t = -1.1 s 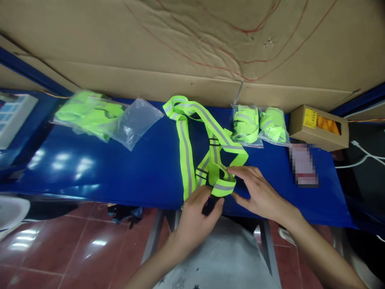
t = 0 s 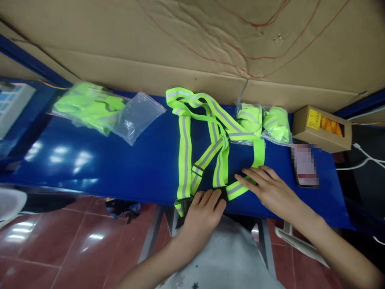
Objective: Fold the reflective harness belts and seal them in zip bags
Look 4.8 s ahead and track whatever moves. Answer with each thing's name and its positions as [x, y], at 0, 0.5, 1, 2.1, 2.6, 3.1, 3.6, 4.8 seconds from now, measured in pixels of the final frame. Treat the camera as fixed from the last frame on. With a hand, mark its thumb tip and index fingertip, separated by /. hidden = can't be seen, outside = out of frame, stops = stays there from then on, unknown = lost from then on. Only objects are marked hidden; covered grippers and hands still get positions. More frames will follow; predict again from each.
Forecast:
left hand: [217, 205]/[220, 206] [213, 213]/[219, 210] [186, 223]/[186, 217] [194, 215]/[195, 205] [197, 215]/[196, 207] [200, 215]/[198, 206] [205, 216]/[203, 206] [211, 202]/[207, 182]
right hand: [254, 187]/[236, 177] [232, 199]/[227, 182] [230, 205]/[223, 193] [223, 206]/[223, 187] [225, 207]/[225, 189] [223, 208]/[224, 188] [220, 211]/[224, 192] [228, 192]/[220, 178]

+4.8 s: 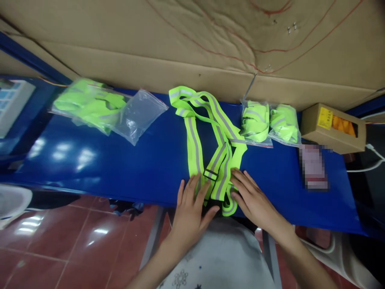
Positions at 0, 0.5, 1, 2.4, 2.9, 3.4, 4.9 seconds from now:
neon yellow reflective harness belt: [217, 153] [204, 151] [199, 151] [211, 159] [215, 160] [209, 154] [209, 150]
left hand: [215, 204]/[211, 183] [220, 212]/[219, 191] [218, 222]/[224, 201] [227, 233]/[236, 223] [228, 232]/[238, 223] [228, 228]/[238, 216] [236, 215]/[232, 184]
right hand: [233, 194]/[225, 180] [225, 181]/[213, 170] [220, 184]/[208, 169] [186, 107]/[188, 105] [204, 127]/[211, 122] [201, 106]/[203, 103] [221, 164]/[226, 160]

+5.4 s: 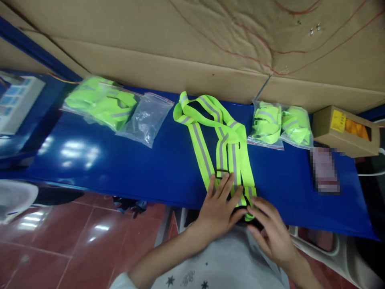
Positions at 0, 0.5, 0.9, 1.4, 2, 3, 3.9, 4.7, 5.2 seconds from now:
left hand: [245, 212]/[243, 187] [241, 203]/[246, 190] [240, 218]/[251, 193] [241, 204]/[258, 185] [242, 189]/[248, 183] [242, 180]/[253, 175] [240, 179]/[253, 174] unknown
right hand: [250, 224]/[246, 207] [245, 221]/[233, 217] [250, 224]/[236, 215] [251, 223]/[236, 217] [248, 211]/[235, 205] [228, 212]/[222, 195] [232, 212]/[220, 205] [228, 220]/[226, 212] [225, 193]/[220, 188]

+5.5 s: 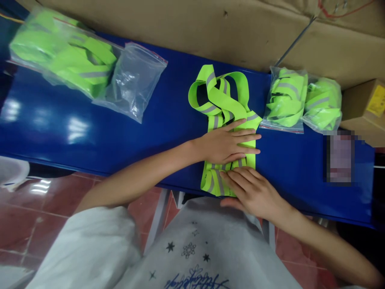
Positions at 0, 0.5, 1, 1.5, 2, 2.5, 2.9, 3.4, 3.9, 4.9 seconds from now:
neon yellow reflective harness belt: [226, 130] [230, 130] [228, 127] [226, 129] [226, 129] [225, 136] [223, 151] [223, 152] [221, 153] [218, 160]
left hand: [246, 157]/[260, 152] [245, 159]/[261, 152] [240, 158]/[258, 152] [243, 150]/[257, 147] [242, 148]/[256, 144] [242, 162]/[254, 158] [238, 163]/[254, 159] [238, 162]/[254, 158] [189, 160]/[193, 154] [201, 189]/[205, 180]
right hand: [221, 199]/[222, 175] [228, 194]/[224, 182] [224, 178]/[218, 163] [234, 171]/[218, 166] [227, 183]/[223, 164] [232, 185]/[225, 178] [224, 194]/[219, 186] [218, 199]/[218, 176] [221, 190]/[217, 177] [226, 188]/[213, 180]

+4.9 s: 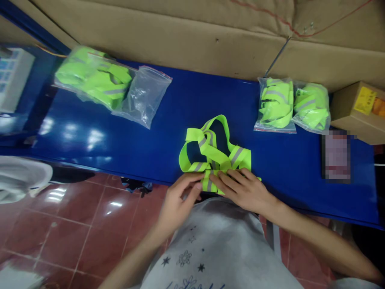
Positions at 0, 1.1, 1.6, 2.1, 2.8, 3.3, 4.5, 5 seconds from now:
neon yellow reflective harness belt: [215, 159] [223, 158] [222, 157] [222, 159] [217, 156] [217, 156] [219, 157] [223, 166]
left hand: [200, 184]/[204, 177] [215, 133]/[211, 115] [215, 127]/[213, 121] [209, 126]/[209, 130] [190, 125]/[208, 113] [194, 116]/[202, 121] [203, 160]/[212, 153] [232, 171]/[251, 170]
right hand: [224, 185]/[211, 177] [218, 195]/[210, 182] [215, 195]/[209, 179] [215, 195]/[208, 179] [214, 194]/[209, 178] [214, 195]/[208, 178] [215, 194]/[212, 181] [219, 204]/[213, 191]

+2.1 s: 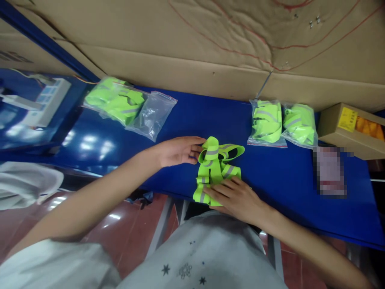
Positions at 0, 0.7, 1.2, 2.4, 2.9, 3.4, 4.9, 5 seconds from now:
left hand: [205, 141]/[206, 144] [190, 140]/[205, 129] [193, 132]/[200, 136] [201, 171]/[209, 165] [227, 183]/[244, 182] [233, 168]/[235, 164] stops
right hand: [210, 206]/[204, 190] [209, 205]/[204, 189] [209, 206]/[204, 189] [210, 204]/[208, 192] [213, 214]/[208, 202] [214, 201]/[207, 193] [218, 186]/[209, 176] [217, 186]/[209, 177]

